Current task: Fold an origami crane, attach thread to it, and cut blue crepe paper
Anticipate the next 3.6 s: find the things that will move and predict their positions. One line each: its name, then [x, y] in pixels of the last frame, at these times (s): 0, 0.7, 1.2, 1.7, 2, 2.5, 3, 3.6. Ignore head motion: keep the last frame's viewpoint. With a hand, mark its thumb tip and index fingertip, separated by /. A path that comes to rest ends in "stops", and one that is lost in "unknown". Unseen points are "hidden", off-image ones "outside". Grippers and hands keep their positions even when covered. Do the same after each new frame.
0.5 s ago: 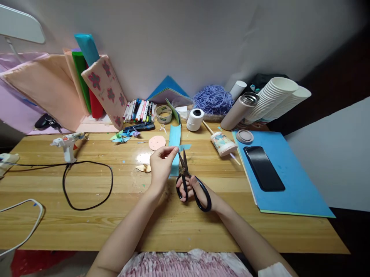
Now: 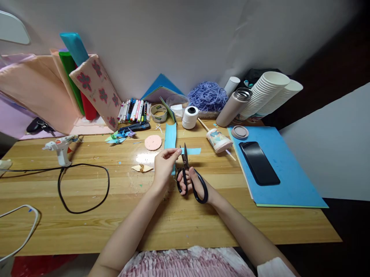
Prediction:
black scissors: [187, 171] [187, 171] [202, 157] [200, 162] stops
long blue crepe paper strip: [170, 144] [170, 144] [170, 144] [170, 144] [170, 144] [175, 145] [178, 147] [179, 144]
short blue crepe paper piece: [192, 151] [190, 150] [184, 151] stops
left hand: [181, 150]/[180, 150] [182, 149]/[181, 151] [169, 162]/[167, 161] [157, 185]/[157, 179] [139, 184]/[140, 181] [78, 182]/[83, 181] [75, 183]/[81, 180] [97, 177]/[103, 175]
right hand: [190, 167]/[178, 180] [185, 168]/[181, 180] [199, 160]/[204, 162] [165, 179]/[167, 176] [169, 170]/[173, 170] [171, 181]/[164, 171] [176, 176]/[171, 173] [157, 152]/[158, 144]

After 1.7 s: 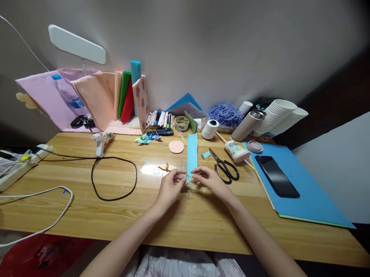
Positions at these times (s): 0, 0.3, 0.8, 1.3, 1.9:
long blue crepe paper strip: [192, 155] [192, 155] [196, 151] [201, 152] [201, 149]
left hand: [187, 179]/[186, 175] [174, 174]/[173, 173] [117, 168]/[118, 168] [115, 168]/[117, 168] [135, 164]/[138, 165]
right hand: [195, 174]/[194, 174] [196, 169]/[198, 170] [196, 180]/[189, 170] [203, 173]/[198, 171] [186, 151]/[187, 145]

